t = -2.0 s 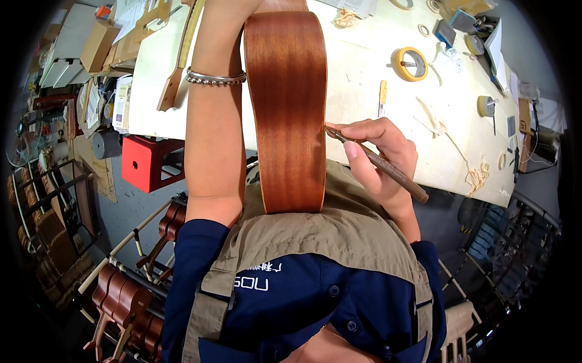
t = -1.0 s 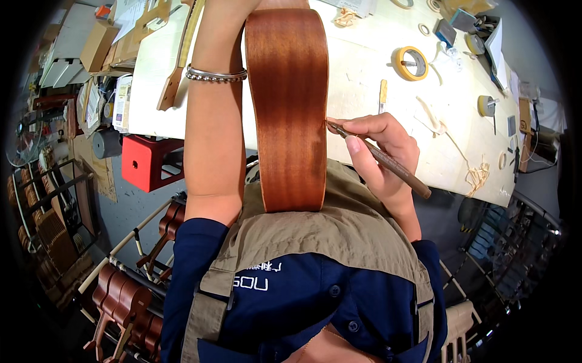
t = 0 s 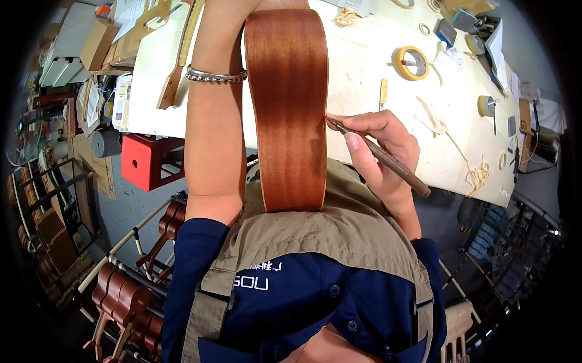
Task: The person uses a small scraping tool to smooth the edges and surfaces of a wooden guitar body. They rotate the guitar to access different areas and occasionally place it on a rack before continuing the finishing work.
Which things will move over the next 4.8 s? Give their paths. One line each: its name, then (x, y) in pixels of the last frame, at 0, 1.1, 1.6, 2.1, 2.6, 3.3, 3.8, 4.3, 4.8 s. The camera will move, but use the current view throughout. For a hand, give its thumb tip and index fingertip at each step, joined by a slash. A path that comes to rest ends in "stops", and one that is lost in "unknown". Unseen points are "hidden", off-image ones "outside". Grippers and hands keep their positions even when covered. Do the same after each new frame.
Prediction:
brown pen-shaped tool: (380, 155) (380, 164) (380, 164) (382, 163) (381, 159) (381, 157) (383, 161) (383, 166) (392, 138)
right hand: (347, 135)/(347, 125) (345, 143)/(347, 135) (345, 144)/(347, 136) (347, 142)/(349, 134) (348, 140)/(349, 132) (349, 139)/(349, 131) (348, 144)/(349, 136) (350, 149)/(351, 140) (359, 113)/(359, 98)

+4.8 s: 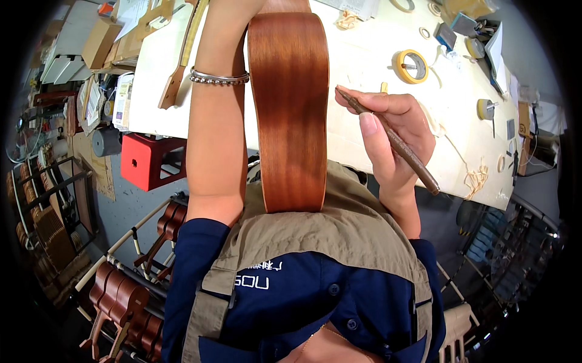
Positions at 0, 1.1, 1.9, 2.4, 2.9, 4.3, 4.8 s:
reddish-brown wooden ukulele: (291, 113) (290, 71) (290, 84) (290, 82) (291, 81) (290, 79) (273, 69)
brown pen-shaped tool: (392, 138) (401, 136) (376, 132) (374, 130) (375, 131) (372, 136) (407, 134)
small brown pen cap: hidden (292, 18) (294, 36) (292, 33) (292, 30) (287, 21) outside
left hand: outside outside/(274, 11) (272, 2)/(276, 27) outside/(275, 24) outside/(274, 21) outside/(272, 22) outside
right hand: (360, 113)/(361, 99) (374, 113)/(372, 104) (343, 112)/(343, 101) (342, 110)/(343, 100) (343, 111)/(343, 101) (343, 118)/(341, 109) (388, 114)/(383, 106)

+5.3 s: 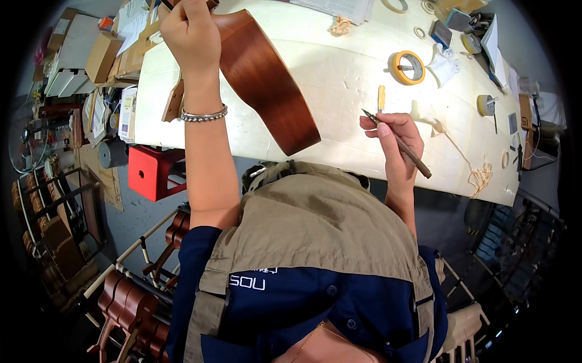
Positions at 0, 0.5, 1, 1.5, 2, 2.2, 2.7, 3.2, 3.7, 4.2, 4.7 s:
reddish-brown wooden ukulele: (266, 83) (272, 112) (274, 120) (276, 121) (276, 122) (277, 121) (276, 123) (275, 124) (277, 122) stops
brown pen-shaped tool: (398, 142) (381, 183) (368, 171) (365, 171) (365, 171) (365, 171) (365, 173) (365, 173) (366, 171) (366, 169) (382, 160)
right hand: (380, 125)/(377, 118) (358, 173)/(357, 156) (340, 159)/(337, 145) (336, 157)/(333, 144) (336, 158)/(333, 145) (335, 158)/(333, 145) (335, 160)/(332, 147) (334, 159)/(333, 147) (334, 156)/(333, 144) (335, 155)/(333, 142) (362, 147)/(355, 135)

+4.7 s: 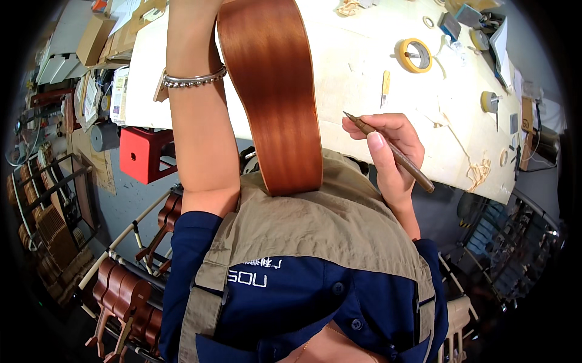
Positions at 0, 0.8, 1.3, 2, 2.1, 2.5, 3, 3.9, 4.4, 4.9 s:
reddish-brown wooden ukulele: (277, 100) (270, 105) (270, 105) (269, 106) (269, 105) (254, 105) stops
brown pen-shaped tool: (392, 151) (371, 183) (371, 184) (371, 184) (371, 183) (384, 187) (370, 187) stops
right hand: (372, 135)/(364, 121) (343, 172)/(340, 161) (340, 172)/(338, 162) (342, 173)/(340, 164) (342, 173)/(341, 165) (360, 175)/(353, 167) (340, 176)/(336, 167) (334, 175)/(332, 166) (334, 177)/(332, 168) (336, 180)/(333, 170)

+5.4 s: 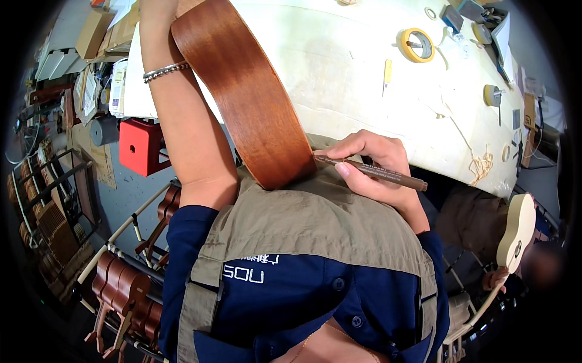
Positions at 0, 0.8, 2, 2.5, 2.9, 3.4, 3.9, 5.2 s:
reddish-brown wooden ukulele: (248, 94) (249, 54) (301, 81) (310, 81) (253, 74) (240, 69) (243, 89) (217, 116)
brown pen-shaped tool: (373, 171) (434, 136) (409, 44) (403, 50) (409, 85) stops
small brown pen cap: hidden (137, 15) (272, 59) (337, 37) (400, 96) stops
left hand: outside (110, 15)/(134, 5) (279, 67)/(273, 51) (250, 48)/(236, 12) (127, 77)/(80, 127) (134, 99)/(109, 126) (131, 127)/(120, 144) (170, 135)/(179, 122)
right hand: (337, 165)/(335, 156) (424, 118)/(415, 110) (406, 4)/(348, 47) (406, 17)/(351, 42) (410, 93)/(415, 74) (335, 79)/(316, 76) (337, 84)/(318, 79) (291, 108)/(269, 62)

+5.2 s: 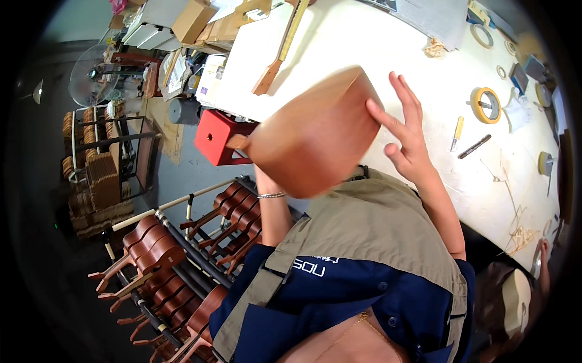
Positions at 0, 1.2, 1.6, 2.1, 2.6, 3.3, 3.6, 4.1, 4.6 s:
reddish-brown wooden ukulele: (311, 134) (333, 131) (340, 132) (354, 127) (368, 85) (402, 78) (414, 78) (414, 76) (426, 77)
brown pen-shaped tool: (475, 146) (475, 146) (475, 146) (475, 146) (475, 146) (455, 150) (407, 170) (486, 187) (477, 128)
small brown pen cap: (464, 154) (464, 154) (464, 154) (464, 154) (464, 154) (448, 160) (375, 157) (329, 102) (362, 90)
left hand: (259, 137)/(270, 128) (219, 124)/(214, 124) (225, 123)/(215, 114) (224, 110)/(227, 105) (286, 118)/(297, 119) (341, 122)/(355, 127) (373, 163)/(374, 146) (343, 105)/(331, 108) (399, 121)/(378, 93)
right hand: (379, 146)/(369, 104) (386, 146)/(406, 105) (390, 143)/(403, 109) (397, 140)/(412, 110) (438, 105)/(458, 86) (450, 144)/(453, 144) (410, 152)/(389, 162) (496, 176)/(484, 172) (467, 114)/(477, 106)

